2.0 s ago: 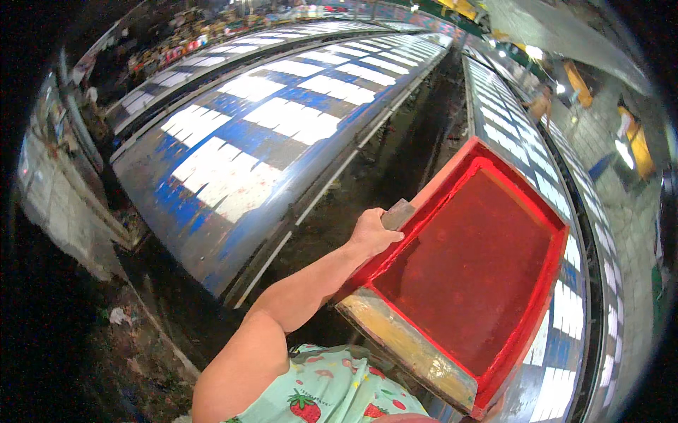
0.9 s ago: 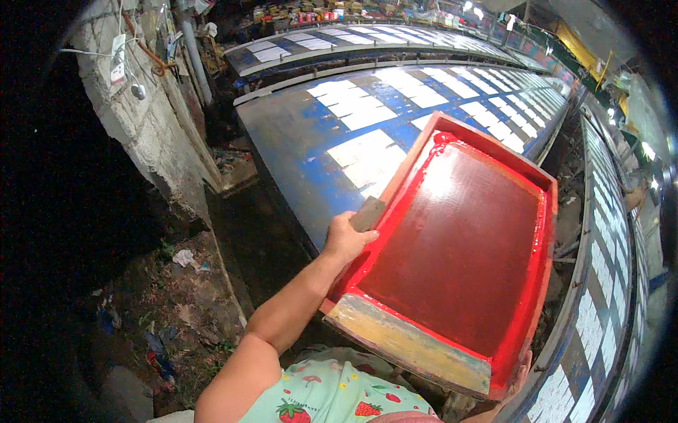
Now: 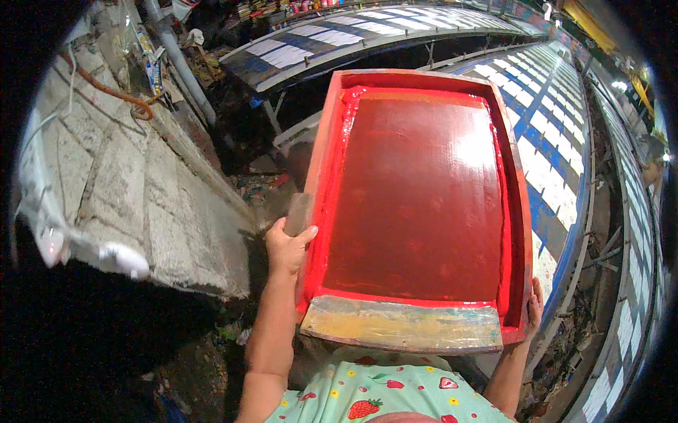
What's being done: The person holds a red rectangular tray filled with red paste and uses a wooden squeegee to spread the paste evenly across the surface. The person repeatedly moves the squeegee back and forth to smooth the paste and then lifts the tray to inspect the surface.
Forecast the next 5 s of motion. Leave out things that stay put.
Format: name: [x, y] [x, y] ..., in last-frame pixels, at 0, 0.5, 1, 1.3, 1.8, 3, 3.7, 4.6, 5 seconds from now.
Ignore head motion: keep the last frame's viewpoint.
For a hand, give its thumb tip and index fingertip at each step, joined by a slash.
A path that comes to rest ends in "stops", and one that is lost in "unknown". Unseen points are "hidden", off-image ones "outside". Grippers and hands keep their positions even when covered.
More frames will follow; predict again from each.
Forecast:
red screen-printing frame (tray): [415, 203] [360, 123] [346, 93] [346, 90] [352, 101] [263, 49] [277, 59] [286, 58] [287, 65]
wooden squeegee: [400, 325] [343, 220] [311, 165] [297, 160] [295, 163] [258, 78] [296, 79] [306, 78] [302, 69]
small gray scraper card: [299, 214] [271, 133] [285, 99] [300, 87] [310, 76] [222, 75] [241, 83] [250, 86] [255, 84]
left hand: [316, 228]/[305, 217] [283, 144]/[276, 137] [291, 106]/[289, 102] [301, 94]/[301, 89] [308, 86]/[309, 81] [230, 77]/[228, 77] [248, 82]/[242, 85] [259, 85]/[250, 90] [262, 83]/[257, 86]
right hand: [533, 298]/[533, 276] [477, 215]/[481, 201] [436, 171]/[453, 166] [401, 197]/[426, 185] [387, 236]/[410, 229] [308, 44]/[314, 46] [320, 50]/[321, 52] [326, 51]/[325, 47] [315, 63]/[306, 62]

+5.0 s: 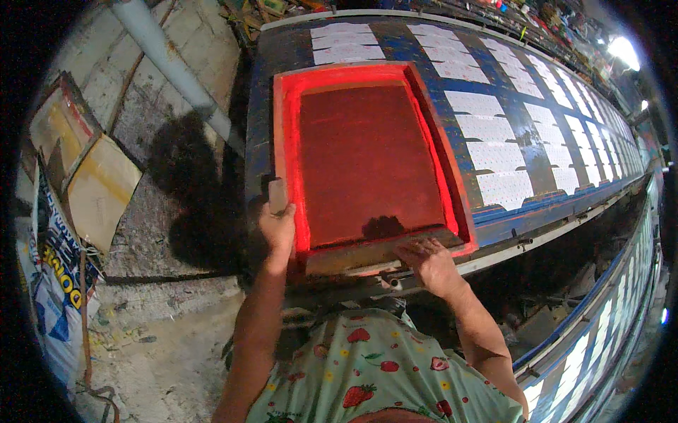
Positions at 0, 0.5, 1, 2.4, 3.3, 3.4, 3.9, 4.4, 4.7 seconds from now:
red screen-printing frame (tray): [366, 164] [358, 173] [356, 162] [362, 164] [358, 161] [371, 165] [372, 166] [385, 155] [427, 142]
wooden squeegee: [379, 255] [380, 257] [375, 180] [378, 178] [384, 258] [390, 257] [390, 257] [391, 258] [443, 238]
small gray scraper card: [278, 196] [284, 189] [282, 195] [279, 192] [261, 194] [256, 194] [255, 201] [263, 195] [306, 174]
left hand: [291, 203]/[280, 200] [283, 194]/[275, 188] [278, 203]/[274, 194] [276, 196]/[272, 203] [274, 198]/[251, 200] [270, 199]/[245, 200] [264, 207]/[241, 210] [279, 201]/[254, 199] [327, 181]/[301, 176]
right hand: [410, 268]/[396, 249] [400, 263]/[397, 249] [387, 185]/[383, 175] [393, 185]/[390, 176] [430, 244]/[428, 226] [450, 230]/[451, 213] [451, 218]/[457, 196] [469, 206]/[470, 190] [501, 192]/[501, 175]

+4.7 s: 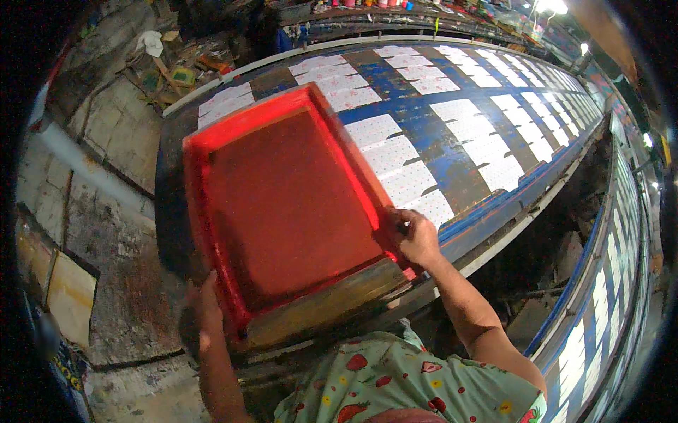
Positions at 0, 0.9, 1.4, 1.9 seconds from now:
red screen-printing frame (tray): [291, 209] [388, 182] [381, 190] [381, 185]
wooden squeegee: [331, 306] [430, 268] [428, 268] [429, 243]
small gray scraper card: [198, 269] [301, 243] [300, 242] [317, 226]
left hand: [214, 272]/[199, 269] [318, 246]/[308, 249] [321, 244]/[305, 249] [325, 228]/[305, 230]
right hand: [397, 233]/[393, 213] [473, 208]/[470, 192] [462, 261]/[449, 251] [440, 251]/[442, 242]

